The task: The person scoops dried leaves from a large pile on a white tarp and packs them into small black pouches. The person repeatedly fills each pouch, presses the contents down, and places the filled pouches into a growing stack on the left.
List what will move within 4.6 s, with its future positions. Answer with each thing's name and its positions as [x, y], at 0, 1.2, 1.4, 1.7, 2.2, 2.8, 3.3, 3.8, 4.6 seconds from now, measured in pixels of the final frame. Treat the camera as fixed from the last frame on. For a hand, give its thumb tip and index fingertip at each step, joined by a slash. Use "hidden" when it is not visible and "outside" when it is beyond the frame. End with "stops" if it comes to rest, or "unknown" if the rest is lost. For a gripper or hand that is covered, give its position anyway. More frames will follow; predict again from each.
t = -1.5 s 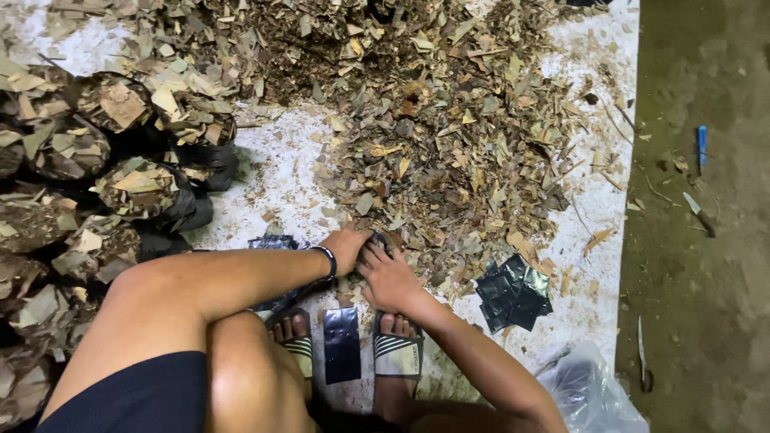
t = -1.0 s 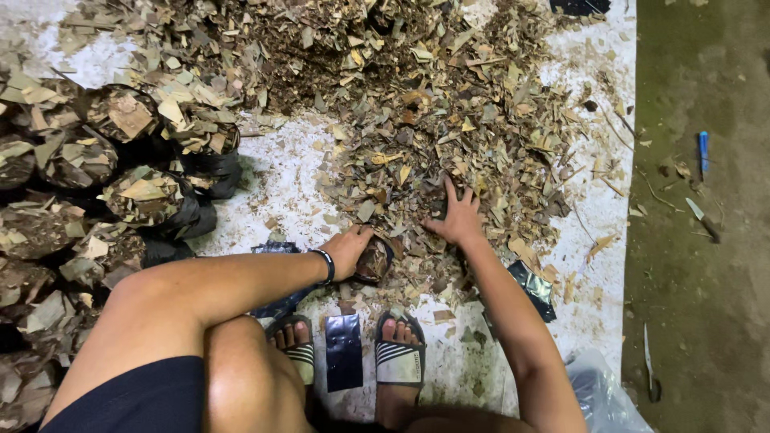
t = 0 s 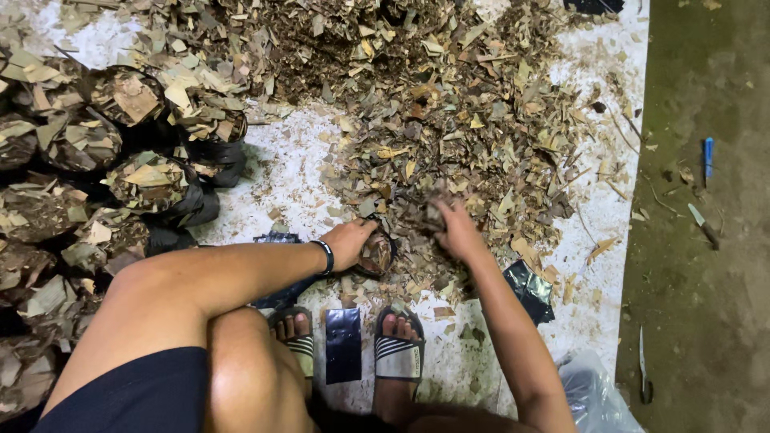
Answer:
right hand: [435, 239]/[431, 200] [433, 236]/[418, 215] [428, 229]/[432, 214] [436, 225]/[441, 215] [427, 246]/[424, 210] [416, 256]/[429, 204] [413, 241]/[406, 216] [433, 231]/[425, 206] [403, 249]/[417, 203]

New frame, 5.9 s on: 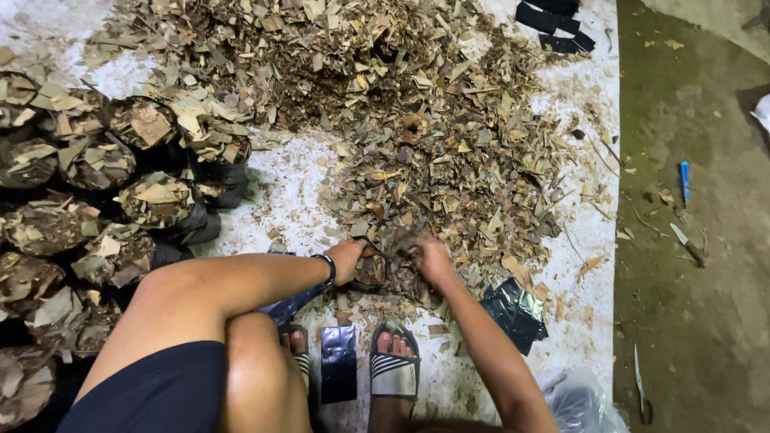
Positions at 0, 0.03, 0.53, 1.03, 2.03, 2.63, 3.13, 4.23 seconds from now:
handful of dried leaves: [407, 248] [408, 248] [407, 258] [404, 253] [422, 244] [379, 260] [375, 264] [367, 257]
left hand: [357, 272]/[360, 249] [357, 272]/[360, 249] [357, 271]/[362, 246] [356, 272]/[359, 247] [367, 280]/[361, 247] [365, 271]/[367, 260] [369, 271]/[377, 250] [357, 265]/[344, 250]
right hand: [423, 258]/[408, 240] [424, 259]/[411, 240] [412, 278]/[397, 237] [407, 266]/[395, 235] [428, 255]/[429, 234] [388, 286]/[375, 250] [379, 287]/[371, 275] [392, 277]/[364, 252]

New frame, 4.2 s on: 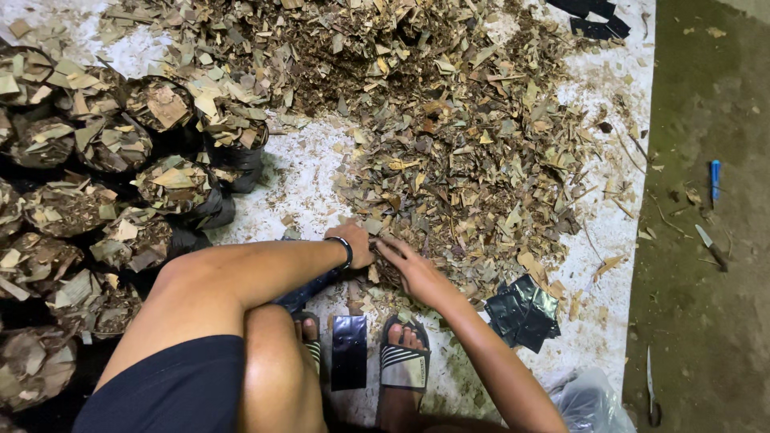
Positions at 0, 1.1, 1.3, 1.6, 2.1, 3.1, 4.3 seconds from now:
left hand: [370, 257]/[357, 241] [370, 254]/[363, 249] [369, 250]/[369, 245] [370, 250]/[370, 248] [365, 241]/[363, 238] [364, 253]/[359, 250] [365, 249]/[354, 247]
right hand: [404, 272]/[378, 245] [398, 262]/[387, 240] [399, 263]/[388, 241] [382, 277]/[370, 260] [388, 258]/[380, 250] [390, 267]/[368, 248] [389, 274]/[370, 243]

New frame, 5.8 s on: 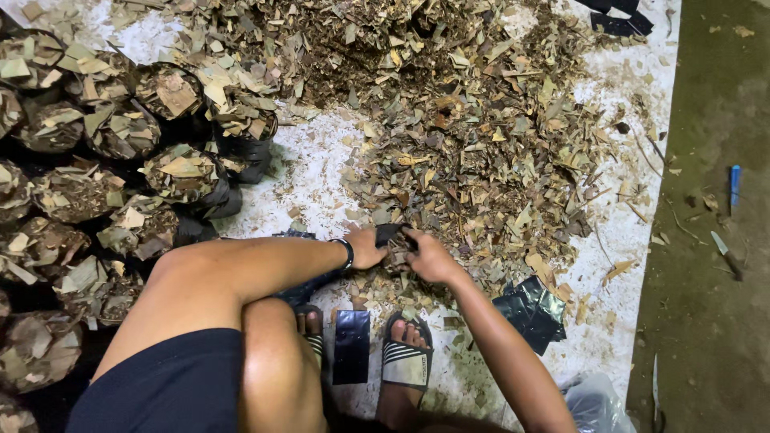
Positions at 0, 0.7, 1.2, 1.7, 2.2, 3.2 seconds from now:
left hand: [387, 251]/[374, 243] [372, 237]/[372, 234] [376, 240]/[369, 233] [373, 242]/[393, 223] [376, 249]/[392, 225] [371, 253]/[397, 229]
right hand: [410, 257]/[406, 230] [391, 280]/[377, 249] [383, 277]/[381, 253] [420, 288]/[419, 218] [439, 259]/[421, 239] [436, 247]/[436, 206]

